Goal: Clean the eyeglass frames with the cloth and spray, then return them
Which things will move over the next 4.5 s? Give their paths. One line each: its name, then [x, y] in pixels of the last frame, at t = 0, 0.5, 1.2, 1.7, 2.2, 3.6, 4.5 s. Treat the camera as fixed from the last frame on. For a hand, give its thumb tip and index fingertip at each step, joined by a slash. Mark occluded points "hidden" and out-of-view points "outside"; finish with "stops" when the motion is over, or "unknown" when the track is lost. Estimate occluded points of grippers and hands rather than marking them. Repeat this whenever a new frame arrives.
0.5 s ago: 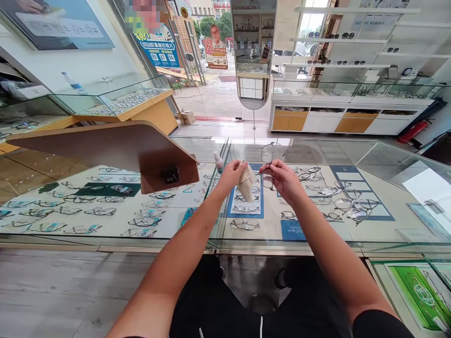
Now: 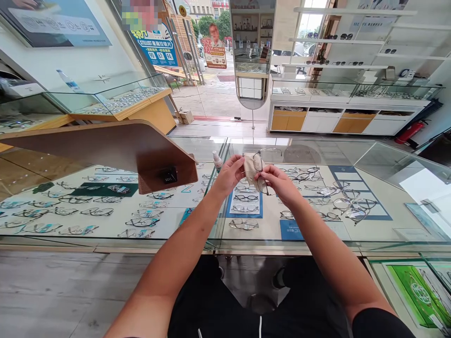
thin gray-rimmed eyeglasses: [261, 172] [255, 175] [253, 173] [252, 173] [252, 173] [264, 165] [265, 164]
beige cleaning cloth: [252, 169] [248, 176] [256, 176] [256, 176] [257, 174] [261, 188] [260, 187]
left hand: [246, 158]/[242, 161] [253, 163]/[252, 167] [256, 164]/[253, 167] [255, 167]/[253, 167] [254, 167]/[252, 168] [260, 171]/[264, 179] [264, 176]/[267, 174]
right hand: [260, 172]/[264, 176] [256, 175]/[259, 180] [254, 177]/[253, 179] [253, 178]/[253, 181] [254, 177]/[253, 183] [266, 166]/[265, 171] [266, 165]/[264, 168]

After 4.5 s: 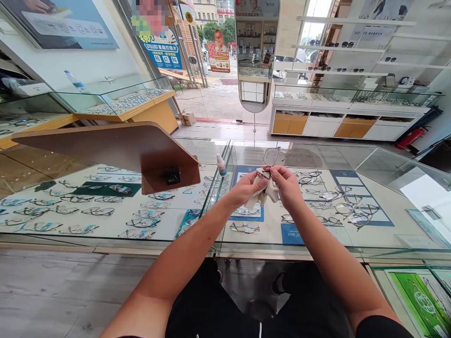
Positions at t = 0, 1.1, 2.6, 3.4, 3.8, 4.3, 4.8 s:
thin gray-rimmed eyeglasses: [268, 167] [267, 165] [281, 161] [271, 168] [266, 169] [261, 163] [264, 111]
beige cleaning cloth: [263, 190] [260, 186] [251, 181] [243, 181] stops
left hand: [268, 179]/[270, 177] [265, 177]/[267, 172] [255, 173]/[249, 174] [261, 175]/[244, 149] [266, 177]/[255, 157] [258, 170]/[241, 157] [258, 125]/[223, 101]
right hand: [270, 168]/[267, 171] [269, 170]/[265, 169] [284, 163]/[284, 166] [276, 169]/[273, 172] [274, 172]/[270, 174] [269, 175]/[277, 160] [286, 132]/[295, 114]

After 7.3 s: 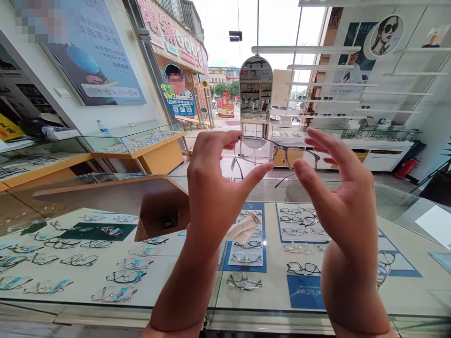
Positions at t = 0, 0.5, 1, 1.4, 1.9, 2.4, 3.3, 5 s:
thin gray-rimmed eyeglasses: [275, 153] [283, 168] [283, 174] [310, 138] [287, 150] [281, 151] [265, 147] [335, 216]
left hand: [272, 162]/[248, 136] [278, 177]/[272, 139] [282, 188]/[271, 136] [275, 159]/[274, 155] [266, 160]/[262, 132] [278, 165]/[264, 148] [269, 156]/[266, 164] [329, 219]/[324, 219]
right hand: [297, 165]/[301, 136] [291, 171]/[286, 170] [288, 177]/[283, 182] [311, 153]/[304, 152] [294, 162]/[290, 167] [287, 160]/[284, 163] [268, 164]/[259, 160] [227, 229]/[240, 237]

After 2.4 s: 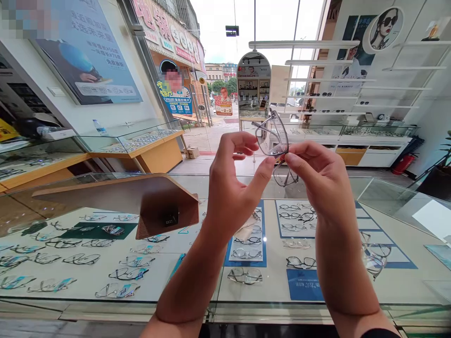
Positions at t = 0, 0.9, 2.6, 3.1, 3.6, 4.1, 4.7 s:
thin gray-rimmed eyeglasses: [278, 147] [262, 144] [333, 211] hidden hidden hidden hidden
black round-rimmed eyeglasses: hidden hidden hidden hidden [315, 208] [307, 211] [291, 188]
left hand: [275, 161]/[262, 144] [266, 152]/[263, 160] [328, 215]/[323, 215] [328, 216]/[323, 216] [317, 211]/[310, 210] [311, 215]/[310, 214] [293, 186]/[285, 192]
right hand: [285, 156]/[281, 159] [266, 161]/[256, 156] [227, 226]/[240, 234] [225, 224]/[241, 236] [220, 238]/[243, 237] [224, 231]/[243, 238] [242, 211]/[248, 216]

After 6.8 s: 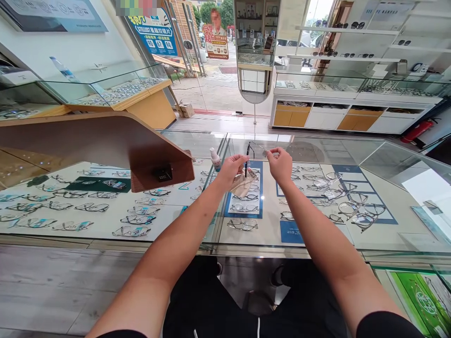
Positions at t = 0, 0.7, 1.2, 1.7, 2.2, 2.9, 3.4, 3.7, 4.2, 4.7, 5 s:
black round-rimmed eyeglasses: [249, 159] [251, 161] [245, 153] [252, 156] [258, 153] [259, 153] [256, 154] [254, 158] [252, 159] [252, 158] [256, 157]
small white spray bottle: [216, 160] [216, 160] [216, 160] [216, 160] [216, 160] [219, 154] [230, 159] [239, 164] [242, 166] [244, 167] [246, 169]
left hand: [252, 156]/[244, 164] [257, 160]/[247, 165] [247, 149]/[241, 157] [256, 158]/[252, 161] [247, 156]/[250, 154] [227, 154]/[221, 153] unknown
right hand: [268, 152]/[269, 156] [257, 158]/[260, 159] [266, 171]/[261, 170] [248, 163]/[252, 167] [255, 155]/[252, 154] [256, 154]/[252, 155] [254, 157]/[250, 159] [252, 159]/[251, 167] [251, 161]/[258, 171] [253, 158]/[253, 171] [257, 154]/[255, 168]

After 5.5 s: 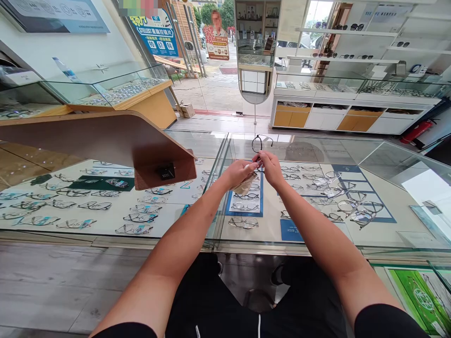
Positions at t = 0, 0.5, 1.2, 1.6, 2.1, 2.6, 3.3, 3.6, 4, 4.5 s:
beige cleaning cloth: [243, 185] [243, 185] [243, 185] [243, 185] [244, 182] [248, 179] [227, 167] [227, 165] [228, 162] [228, 156]
small white spray bottle: [249, 168] [249, 168] [228, 153] stops
left hand: [258, 163]/[244, 175] [258, 164]/[244, 175] [236, 153]/[230, 154] [235, 152]/[227, 143] [249, 176]/[253, 169] [247, 162]/[250, 163] [210, 141]/[213, 151] [228, 149]/[227, 157] [234, 152]/[230, 155] [235, 158]/[229, 152]

